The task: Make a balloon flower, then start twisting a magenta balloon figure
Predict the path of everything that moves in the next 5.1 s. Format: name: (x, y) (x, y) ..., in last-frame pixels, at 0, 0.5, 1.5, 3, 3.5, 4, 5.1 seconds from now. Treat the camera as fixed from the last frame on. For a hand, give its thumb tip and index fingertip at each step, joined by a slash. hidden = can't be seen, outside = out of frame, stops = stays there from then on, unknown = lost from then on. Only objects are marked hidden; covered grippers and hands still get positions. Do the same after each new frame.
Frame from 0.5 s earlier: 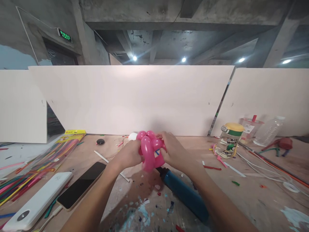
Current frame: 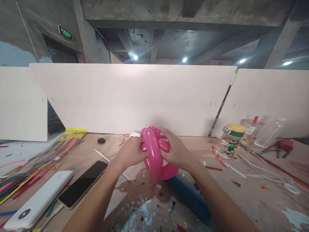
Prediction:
magenta twisting balloon: (155, 153) (154, 150) (160, 164) (152, 139) (151, 134) (158, 129) (155, 130)
left hand: (147, 149)/(142, 152) (147, 144)/(150, 128) (143, 146)/(156, 142) (149, 132)/(145, 124) (152, 133)/(152, 130) (159, 137)/(145, 123) (144, 127)/(152, 142)
right hand: (158, 147)/(154, 128) (161, 149)/(152, 129) (162, 151)/(151, 142) (157, 140)/(158, 128) (160, 135)/(161, 126) (164, 132)/(167, 127) unknown

